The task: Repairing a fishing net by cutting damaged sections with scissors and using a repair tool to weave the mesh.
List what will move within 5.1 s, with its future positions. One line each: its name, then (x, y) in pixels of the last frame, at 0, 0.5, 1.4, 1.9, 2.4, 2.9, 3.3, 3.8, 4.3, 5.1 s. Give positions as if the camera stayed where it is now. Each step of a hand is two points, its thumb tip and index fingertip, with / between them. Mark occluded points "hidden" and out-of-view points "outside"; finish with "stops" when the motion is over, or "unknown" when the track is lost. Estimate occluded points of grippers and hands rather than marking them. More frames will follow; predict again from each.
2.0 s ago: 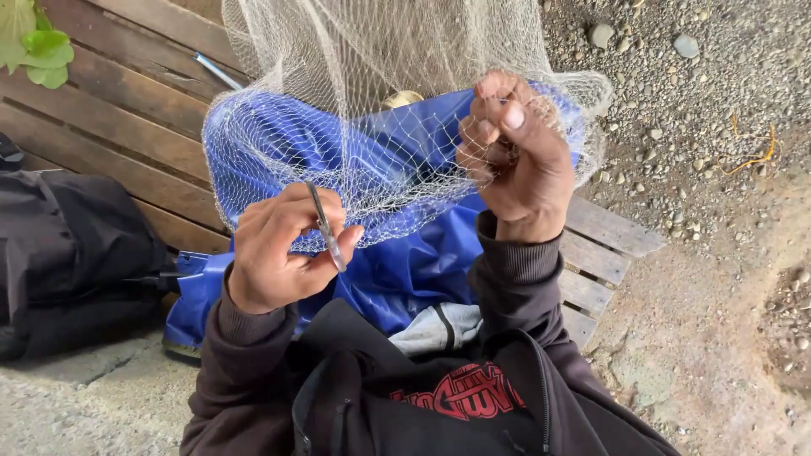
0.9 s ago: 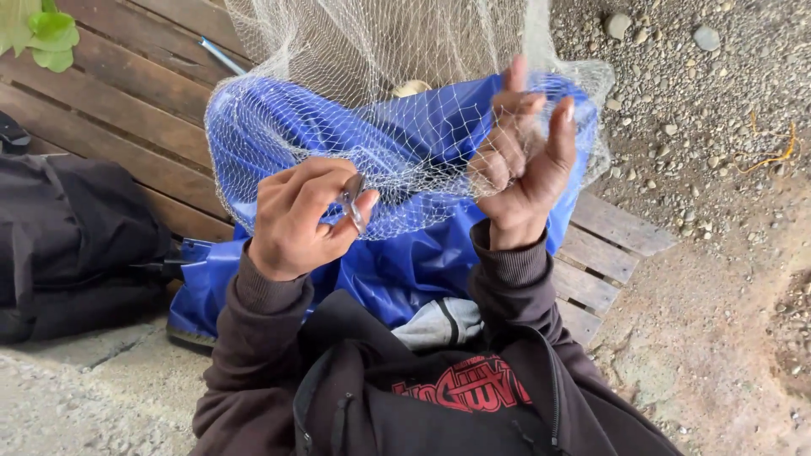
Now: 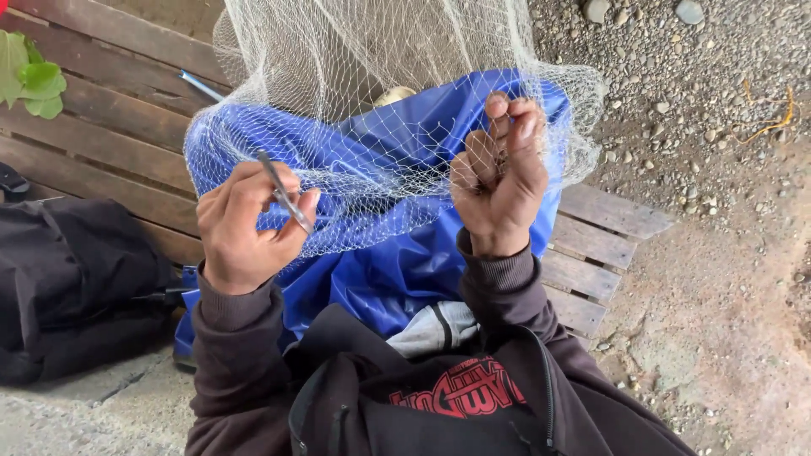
metal scissors: (283, 195) (288, 188) (266, 195) (269, 200) (271, 211) (309, 227) (372, 228) (394, 234) (404, 246) (422, 256)
white fishing net: (387, 124) (385, 124) (382, 126) (380, 131) (380, 139) (374, 145) (371, 150) (375, 148) (374, 147) (374, 140)
left hand: (312, 190)/(295, 176) (315, 192)/(293, 178) (293, 195)/(273, 181) (301, 201)/(271, 194) (305, 216)/(277, 205) (337, 227)/(310, 216) (359, 202)/(361, 212) (364, 209)/(378, 216) (376, 221)/(396, 225) (397, 234)/(416, 234)
right hand: (530, 120)/(513, 112) (529, 120)/(516, 111) (518, 119)/(508, 113) (518, 114)/(510, 107) (514, 122)/(472, 105) (477, 154)/(474, 151) (487, 143)/(484, 152) (496, 150)/(478, 147) (497, 132)/(479, 134) (455, 128)/(422, 94)

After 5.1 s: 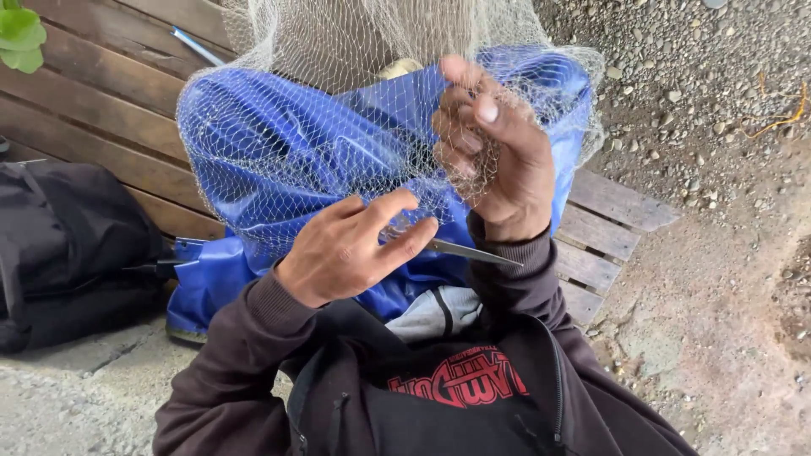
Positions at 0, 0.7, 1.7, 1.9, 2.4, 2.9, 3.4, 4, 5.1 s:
metal scissors: (433, 243) (420, 218) (409, 242) (407, 247) (413, 249) (409, 250) (366, 145) (374, 125) (402, 230)
white fishing net: (390, 117) (413, 113) (408, 115) (411, 116) (408, 115) (406, 115) (411, 114) (422, 112) (421, 114)
left hand: (408, 219)/(429, 220) (413, 222)/(415, 205) (378, 254)/(407, 230) (379, 258)/(406, 233) (388, 259)/(414, 235) (388, 262)/(408, 233) (307, 205)/(362, 130) (350, 201)/(383, 105) (429, 275)/(420, 223)
right hand: (482, 108)/(445, 67) (519, 109)/(504, 116) (481, 115)/(468, 107) (485, 124)/(484, 130) (474, 137)/(461, 96) (471, 128)/(466, 121) (477, 121)/(472, 111) (481, 123)/(460, 106) (531, 126)/(496, 118)

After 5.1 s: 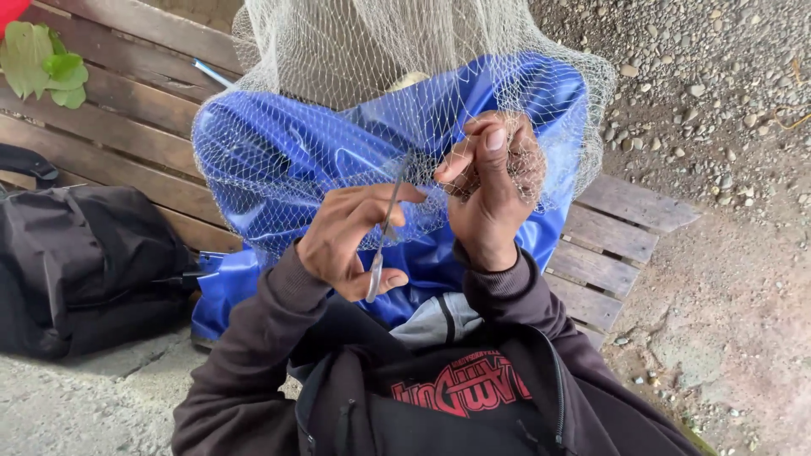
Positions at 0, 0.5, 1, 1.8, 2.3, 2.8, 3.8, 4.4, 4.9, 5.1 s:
metal scissors: (384, 234) (399, 252) (405, 263) (413, 263) (389, 263) (362, 258) (362, 255) (344, 242) (384, 271) (384, 268)
white fishing net: (398, 124) (400, 124) (385, 133) (370, 138) (372, 135) (356, 139) (352, 125) (367, 80) (378, 106) (390, 105)
left hand: (411, 276)/(403, 227) (419, 288)/(410, 245) (420, 300)/(411, 258) (427, 296)/(414, 259) (410, 301)/(402, 257) (386, 287)/(378, 246) (379, 291)/(378, 245) (365, 258)/(363, 219) (409, 302)/(404, 252) (411, 300)/(405, 251)
right hand: (507, 129)/(474, 123) (510, 135)/(465, 141) (454, 132)/(441, 148) (438, 120)/(429, 138) (437, 112)/(446, 118) (465, 125)/(471, 164) (452, 137)/(435, 124) (428, 101)/(421, 104) (438, 106)/(426, 106) (431, 127)/(419, 131)

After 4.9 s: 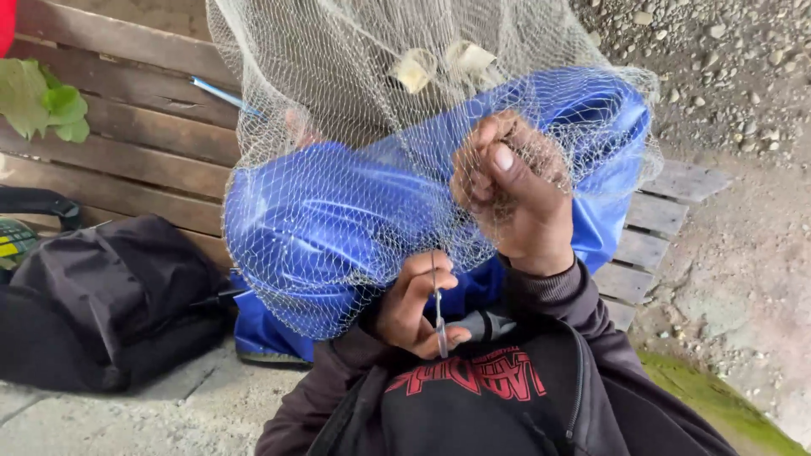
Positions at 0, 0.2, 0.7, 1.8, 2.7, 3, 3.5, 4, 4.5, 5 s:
metal scissors: (437, 301) (436, 298) (400, 283) (430, 188) (423, 196) (423, 190) (427, 173) (420, 163) (421, 172) (423, 177)
white fishing net: (418, 146) (430, 141) (412, 140) (465, 133) (461, 134) (457, 134) (454, 132) (455, 129) (451, 131) (445, 131)
left hand: (467, 332)/(454, 279) (467, 328)/(454, 278) (431, 315)/(418, 262) (434, 263)/(432, 182) (413, 270)/(440, 190) (406, 259)/(439, 181) (405, 237)/(441, 163) (394, 229)/(429, 161) (395, 231)/(426, 169) (401, 234)/(428, 166)
right hand: (487, 148)/(476, 150) (482, 170)/(468, 173) (502, 148)/(494, 140) (542, 134)/(518, 126) (521, 139)/(512, 134) (536, 137)/(525, 134) (528, 138)/(518, 130) (525, 139)/(521, 132) (530, 137)/(525, 133) (526, 132)/(518, 127)

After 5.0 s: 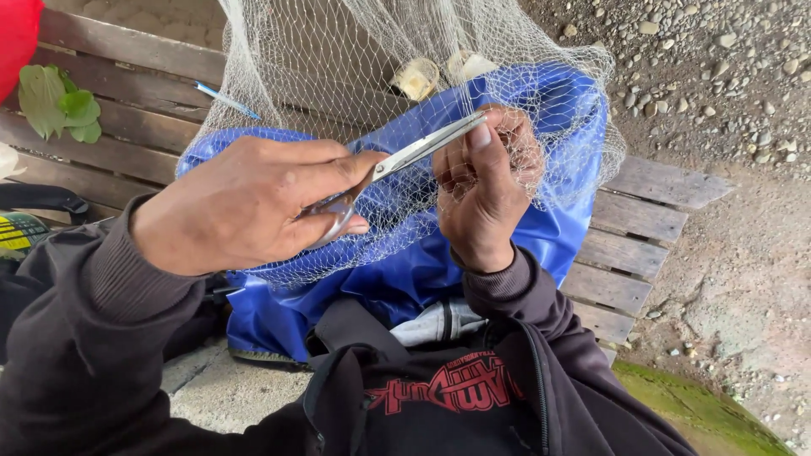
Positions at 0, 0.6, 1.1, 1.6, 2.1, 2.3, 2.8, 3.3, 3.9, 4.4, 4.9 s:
metal scissors: (378, 171) (368, 164) (332, 202) (355, 252) (269, 221) (316, 193) (290, 210) (301, 209) (226, 227) (178, 249) (144, 260)
white fishing net: (399, 127) (406, 125) (380, 128) (366, 129) (350, 133) (338, 133) (303, 137) (309, 135) (308, 134) (311, 136) (283, 143)
left hand: (356, 227)/(383, 160) (347, 225)/(377, 156) (323, 265)/(352, 187) (351, 303)/(371, 247) (304, 268)/(307, 208) (344, 230)/(343, 170) (316, 257)/(315, 191) (330, 228)/(312, 183) (264, 276)/(259, 213) (230, 280)/(207, 235) (197, 287)/(172, 241)
right hand: (477, 128)/(471, 123) (459, 129)/(455, 117) (447, 137)/(429, 128) (444, 142)/(422, 116) (411, 133)/(396, 113) (413, 128)/(399, 112) (398, 103)/(380, 98) (402, 111)/(390, 103) (412, 111)/(402, 119) (400, 129)/(392, 122) (372, 130)/(369, 123)

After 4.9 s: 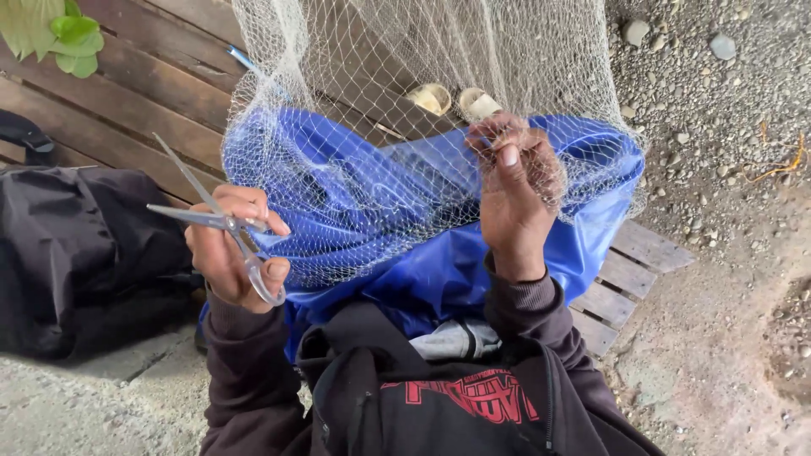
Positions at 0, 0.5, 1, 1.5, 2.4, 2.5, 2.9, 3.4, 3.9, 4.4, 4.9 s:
metal scissors: (232, 224) (263, 223) (300, 206) (425, 217) (461, 193) (460, 190) (466, 185) (466, 180) (475, 181) (479, 182) (470, 186)
white fishing net: (421, 137) (424, 136) (443, 147) (472, 151) (503, 154) (501, 154) (489, 152) (495, 153) (499, 153) (500, 154) (493, 153)
left hand: (285, 264)/(259, 209) (314, 270)/(290, 213) (343, 245)/(324, 190) (405, 276)/(432, 199) (415, 241)/(463, 176) (412, 237)/(460, 172) (416, 217)/(471, 162) (416, 221)/(470, 160) (431, 215)/(481, 158) (433, 207)/(481, 163) (424, 213)/(473, 168)
right hand: (509, 147)/(504, 138) (497, 158)/(492, 166) (482, 189)/(475, 182) (525, 200)/(513, 188) (543, 204)/(537, 202) (540, 206)/(537, 201) (528, 205)/(519, 200) (533, 203)/(532, 197) (541, 203)/(541, 200) (541, 204)/(538, 199) (541, 207)/(533, 200)

